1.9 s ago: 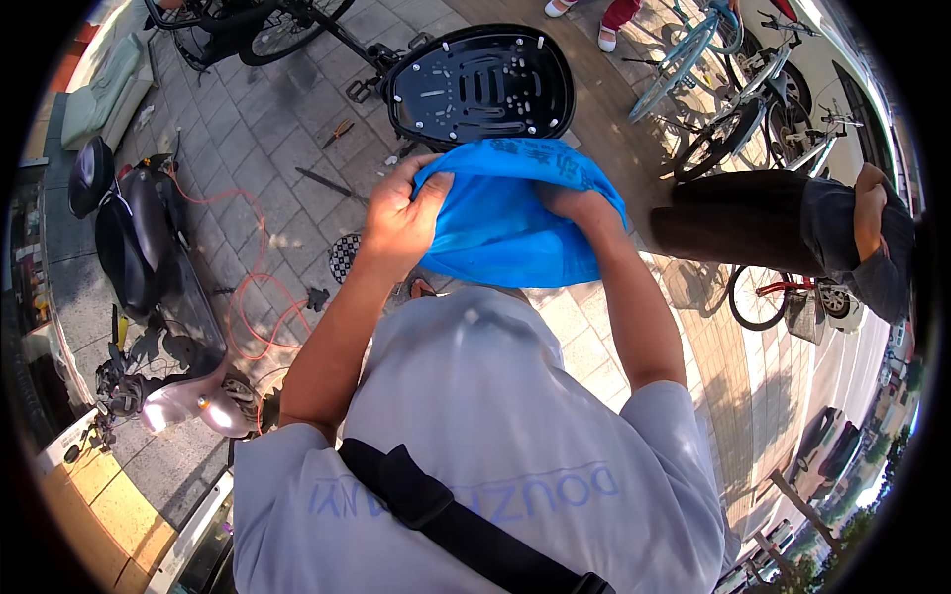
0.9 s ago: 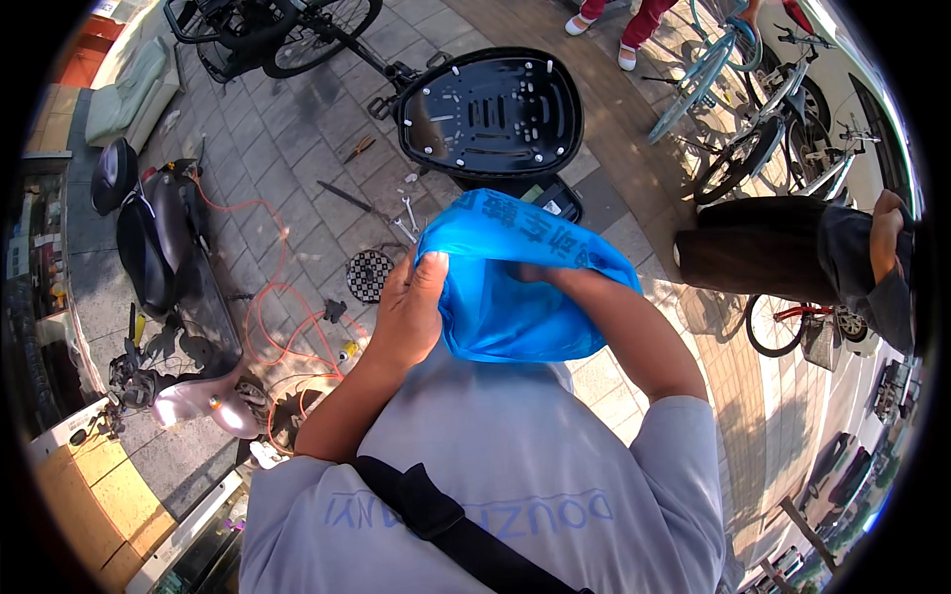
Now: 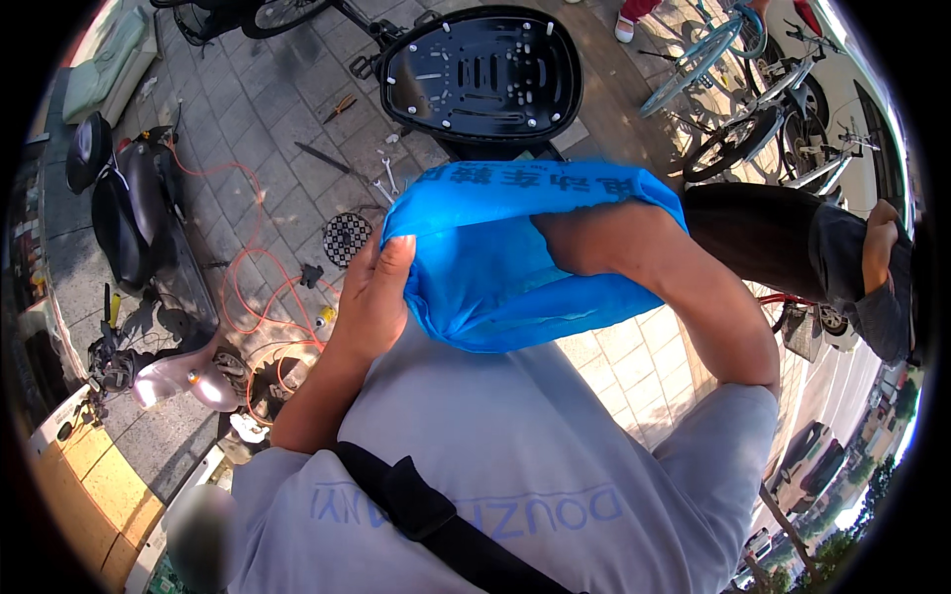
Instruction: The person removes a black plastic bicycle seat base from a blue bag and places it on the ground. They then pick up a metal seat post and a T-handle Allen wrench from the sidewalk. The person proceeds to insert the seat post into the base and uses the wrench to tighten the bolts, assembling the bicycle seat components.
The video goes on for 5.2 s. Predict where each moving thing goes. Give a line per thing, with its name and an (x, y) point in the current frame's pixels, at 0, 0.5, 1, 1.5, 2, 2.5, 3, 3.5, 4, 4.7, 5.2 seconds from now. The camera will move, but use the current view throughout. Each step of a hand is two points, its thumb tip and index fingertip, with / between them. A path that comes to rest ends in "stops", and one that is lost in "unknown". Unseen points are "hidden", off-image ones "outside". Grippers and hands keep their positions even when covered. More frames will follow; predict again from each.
blue plastic bag: (520, 255) (511, 259) (507, 247) (511, 245) (518, 243) (522, 244) (522, 243) (526, 241) stops
small clear packet of bolts: hidden hidden (530, 209) (551, 220) (559, 222) (539, 225) (536, 226) (542, 221) (550, 226) stops
left hand: (401, 235)/(427, 212) (408, 242)/(435, 223) (408, 230)/(436, 219) (412, 224)/(438, 214) (409, 219)/(440, 205) (412, 223)/(439, 205) (413, 215)/(443, 203) (419, 216)/(447, 206) (433, 227)/(460, 222) stops
right hand: (560, 224)/(544, 215) (547, 229)/(532, 214) (523, 208)/(517, 202) (541, 195)/(517, 192) (550, 213)/(540, 204) (558, 228)/(553, 209) (555, 234)/(550, 209) (558, 223)/(553, 214) (561, 220)/(554, 215) (565, 224)/(556, 204) (562, 225)/(553, 202)

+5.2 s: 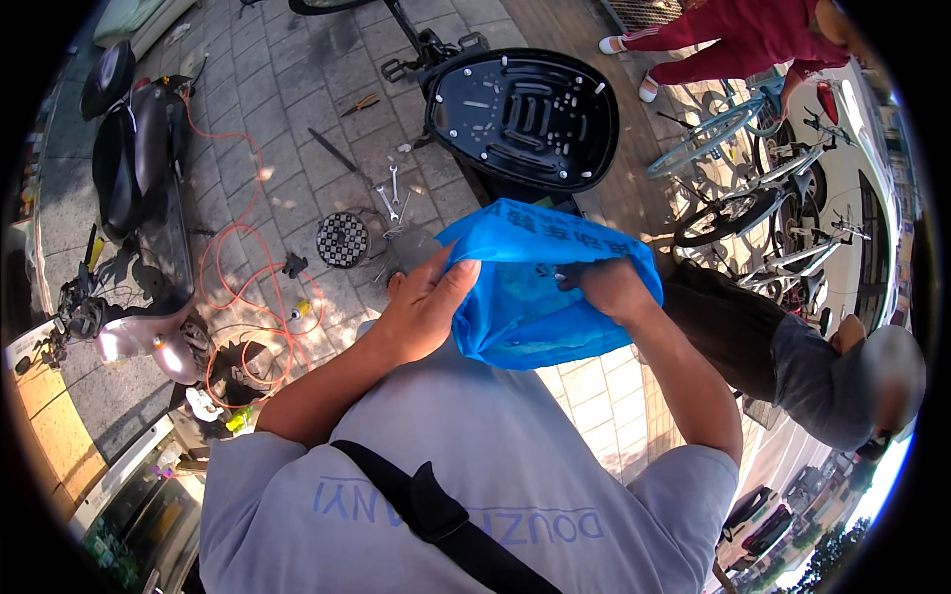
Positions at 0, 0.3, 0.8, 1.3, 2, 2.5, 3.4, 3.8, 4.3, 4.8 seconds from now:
blue plastic bag: (544, 284) (541, 283) (539, 280) (533, 278) (537, 274) (553, 275) (539, 258) (543, 263) (563, 264) (563, 267)
left hand: (470, 262)/(492, 254) (470, 258)/(493, 251) (473, 253)/(486, 246) (475, 248)/(487, 244) (481, 240)/(495, 246) (498, 241)/(502, 249) (508, 248)/(514, 233) (525, 194)/(520, 220) (536, 187)/(537, 201) (532, 190)/(532, 202)
right hand: (567, 274)/(563, 250) (562, 275)/(559, 244) (553, 257)/(550, 249) (537, 256)/(535, 237) (546, 252)/(537, 236) (561, 267)/(562, 255) (564, 185)/(578, 187) (568, 191)/(572, 188) (566, 197)/(577, 190) (566, 187)/(576, 182)

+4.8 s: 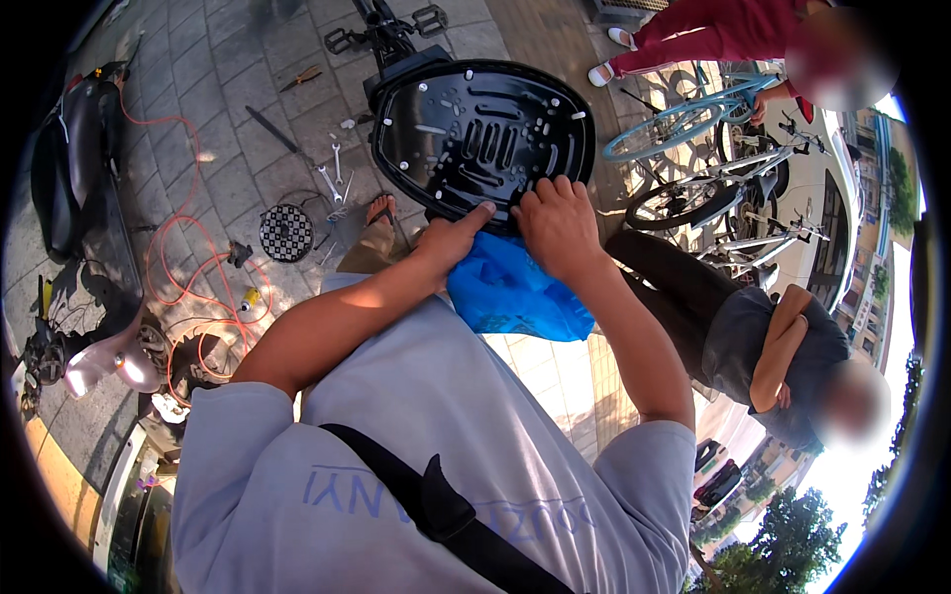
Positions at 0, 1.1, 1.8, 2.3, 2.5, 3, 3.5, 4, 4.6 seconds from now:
right hand: (525, 217)/(536, 211) (543, 221)/(535, 211) (519, 198)/(531, 194) (551, 103)/(569, 106) (552, 102)/(567, 105) (555, 109)/(571, 102) (554, 105)/(571, 102) (565, 104)/(564, 94) (559, 100)/(574, 100)

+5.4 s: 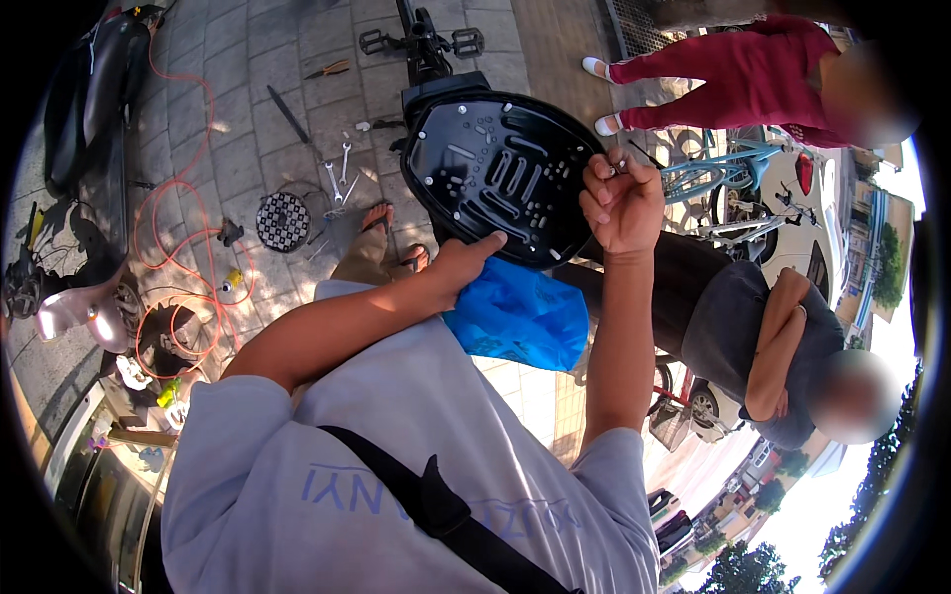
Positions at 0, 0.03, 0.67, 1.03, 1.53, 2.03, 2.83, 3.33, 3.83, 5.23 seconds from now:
blue plastic bag: (519, 315) (519, 316) (503, 314) (498, 315) (503, 316) (506, 316) (508, 315) (509, 317) (520, 318) (523, 316)
left hand: (503, 238)/(502, 245) (502, 239)/(503, 244) (506, 241)/(499, 264) (504, 241)/(503, 262) (507, 240)/(502, 266) (505, 242)/(500, 263) stops
right hand: (636, 159)/(619, 159) (638, 158)/(622, 158) (473, 122)/(488, 121) (460, 109)/(476, 115) (465, 113)/(483, 110) (474, 114)/(491, 104) (464, 115)/(487, 111) (506, 118)/(497, 118) (449, 192)/(447, 172) (450, 179)/(437, 157)

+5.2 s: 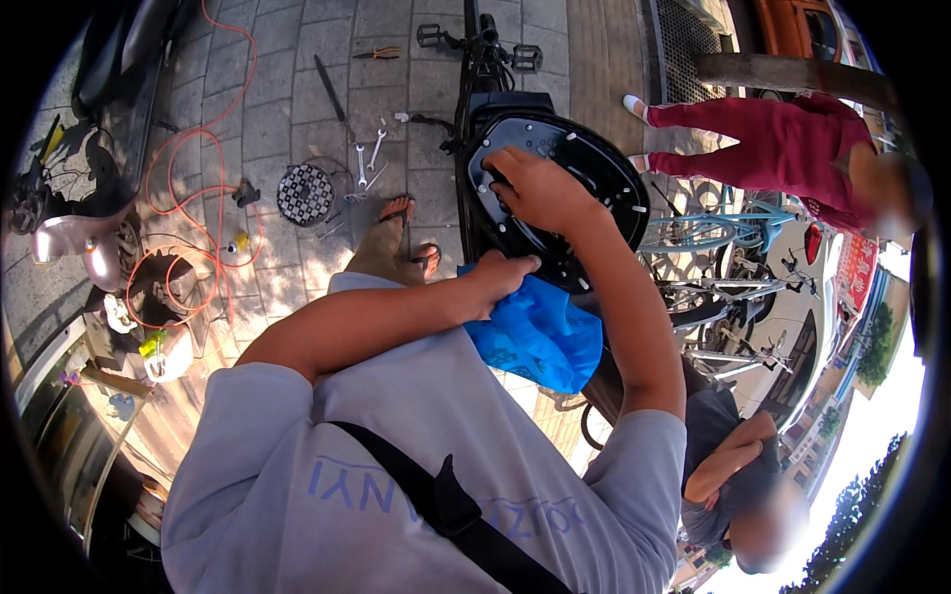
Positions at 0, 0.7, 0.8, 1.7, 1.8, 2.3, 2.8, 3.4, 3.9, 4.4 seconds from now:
blue plastic bag: (538, 334) (537, 334) (536, 335) (532, 332) (534, 332) (515, 334) stops
left hand: (534, 260)/(527, 275) (535, 262)/(527, 273) (539, 265)/(529, 279) (525, 272)/(525, 270) (530, 270)/(531, 269) (538, 271)/(540, 252) (538, 279)/(533, 251) (536, 274)/(536, 248) (536, 274)/(539, 252) (513, 272)/(517, 255)
right hand: (500, 191)/(492, 167) (513, 179)/(510, 173) (580, 176)/(569, 171) (628, 232)/(634, 240) (626, 231)/(634, 237) (498, 220)/(503, 222) (500, 217)/(499, 213) (484, 220)/(483, 214) (497, 224)/(499, 214) (470, 232)/(491, 212)

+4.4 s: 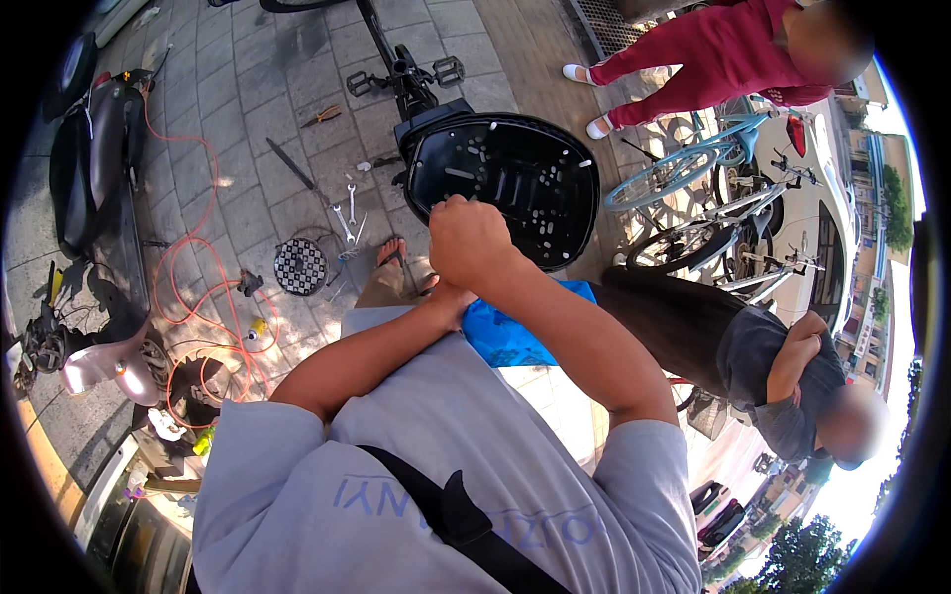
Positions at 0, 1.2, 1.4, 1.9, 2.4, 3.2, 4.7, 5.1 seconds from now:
blue plastic bag: (514, 333) (525, 325) (533, 322) (521, 329) (542, 308) (528, 327) (505, 392) (531, 460)
black metal seat base plate: (505, 190) (505, 188) (505, 186) (508, 188) (501, 183) (516, 224) (610, 419) (594, 416)
left hand: (496, 273)/(497, 256) (500, 255)/(495, 244) (504, 254)/(496, 241) (503, 254)/(499, 241) (500, 260)/(505, 253) (501, 286)/(509, 285) (462, 379)/(488, 335) (550, 450)/(535, 439)
right hand: (435, 251)/(448, 226) (471, 250)/(482, 248) (470, 249)/(487, 243) (483, 246)/(487, 242) (461, 255)/(462, 249) (506, 326)/(506, 321) (584, 462)/(588, 469) (566, 463)/(566, 464)

